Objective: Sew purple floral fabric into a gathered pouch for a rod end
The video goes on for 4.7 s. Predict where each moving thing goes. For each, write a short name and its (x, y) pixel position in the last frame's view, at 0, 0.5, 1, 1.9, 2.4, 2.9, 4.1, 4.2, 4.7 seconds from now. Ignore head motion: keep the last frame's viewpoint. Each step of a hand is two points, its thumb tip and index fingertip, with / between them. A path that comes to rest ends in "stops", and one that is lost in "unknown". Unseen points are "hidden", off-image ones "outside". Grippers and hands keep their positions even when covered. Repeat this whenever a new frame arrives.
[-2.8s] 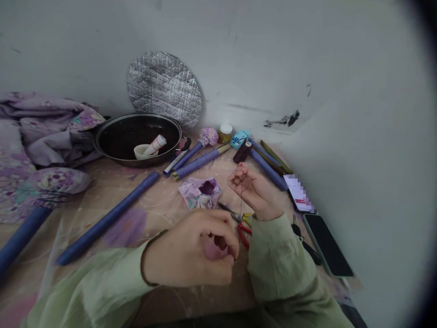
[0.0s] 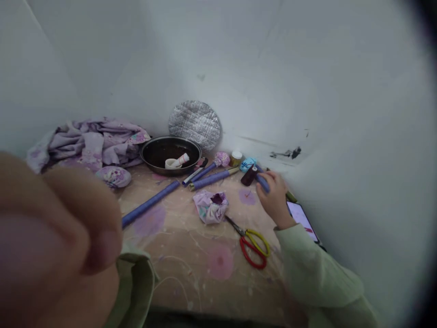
purple floral fabric pouch: (210, 207) (210, 207) (214, 211) (216, 225) (216, 227) (211, 233) (208, 238) stops
right hand: (259, 185)/(258, 176) (227, 197)/(228, 192) (230, 204)/(229, 198) (226, 212)/(216, 201) (219, 219)/(216, 218) (215, 221)/(213, 223) (215, 226)/(211, 222) (214, 226)/(211, 223) (214, 223)/(214, 220)

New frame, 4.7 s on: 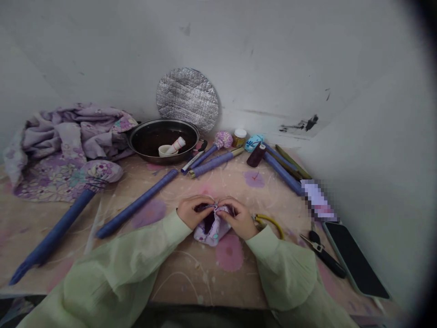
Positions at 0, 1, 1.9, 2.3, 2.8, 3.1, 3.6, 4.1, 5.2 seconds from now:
purple floral fabric pouch: (212, 225) (213, 224) (214, 220) (217, 216) (217, 217) (221, 218) (225, 218) (228, 218) (216, 212)
left hand: (214, 207)/(215, 206) (217, 214)/(218, 208) (206, 209)/(214, 198) (204, 200)/(210, 198) (213, 233)/(218, 219) (220, 232)/(225, 220) (221, 215)/(224, 213) (221, 215)/(229, 212) (217, 200)/(213, 192)
right hand: (218, 212)/(218, 209) (219, 211)/(218, 206) (224, 207)/(225, 205) (230, 203)/(230, 195) (225, 207)/(222, 201) (228, 202)/(227, 199) (225, 228)/(228, 219) (232, 226)/(228, 217) (225, 204)/(230, 194)

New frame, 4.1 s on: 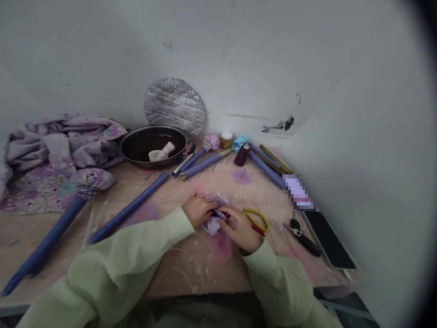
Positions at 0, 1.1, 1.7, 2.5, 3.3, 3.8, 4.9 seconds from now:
purple floral fabric pouch: (216, 214) (206, 210) (204, 209) (204, 208) (208, 205) (208, 203) (209, 208)
left hand: (210, 212)/(218, 208) (206, 199)/(202, 192) (201, 192)/(204, 190) (203, 191)/(207, 190) (206, 189)/(213, 190) (205, 191)/(206, 186) (209, 192)/(213, 190)
right hand: (220, 220)/(216, 212) (214, 202)/(218, 192) (214, 194)/(212, 191) (212, 196)/(206, 196) (214, 191)/(212, 186) (219, 193)/(217, 191) (213, 199)/(211, 198)

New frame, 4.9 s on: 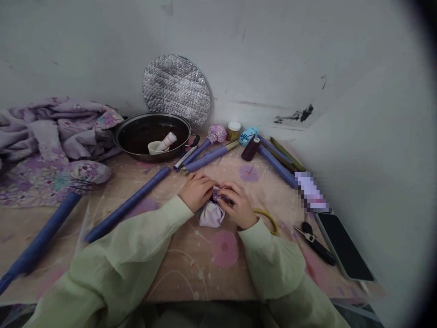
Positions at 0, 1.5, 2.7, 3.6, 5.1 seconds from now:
right hand: (218, 199)/(215, 197) (227, 197)/(226, 193) (225, 195)/(224, 194) (225, 199)/(223, 198) (226, 197)/(224, 192)

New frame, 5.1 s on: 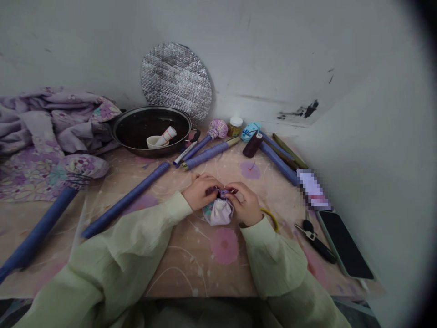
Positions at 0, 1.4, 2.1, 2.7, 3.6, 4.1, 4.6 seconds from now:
left hand: (217, 191)/(223, 192) (211, 192)/(211, 187) (215, 193)/(220, 182) (215, 188)/(216, 185) (217, 190)/(215, 190) (219, 189)/(217, 189) (215, 189)/(217, 186)

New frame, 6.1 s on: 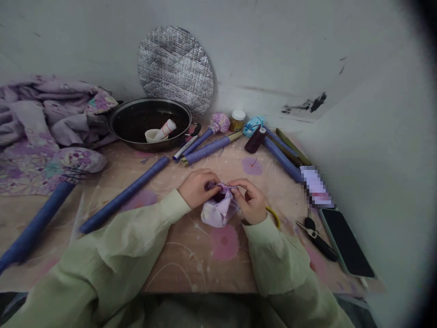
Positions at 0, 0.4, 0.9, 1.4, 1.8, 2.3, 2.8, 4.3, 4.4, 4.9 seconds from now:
purple floral fabric pouch: (218, 206) (218, 204) (216, 204) (217, 208) (218, 208) (221, 199) (229, 190) (220, 197) (219, 198) (217, 208)
left hand: (221, 188)/(220, 187) (220, 186)/(219, 184) (219, 183)/(219, 183) (224, 186)/(224, 186) (222, 187)/(228, 187) (214, 176)/(224, 179) (224, 197)/(227, 190) (225, 198)/(228, 188) (223, 197)/(225, 191) (226, 205)/(222, 192)
right hand: (234, 190)/(230, 187) (236, 188)/(233, 186) (231, 192)/(227, 192) (228, 193)/(228, 186) (229, 189)/(233, 185) (233, 188)/(231, 184) (242, 186)/(241, 183) (229, 194)/(230, 193) stops

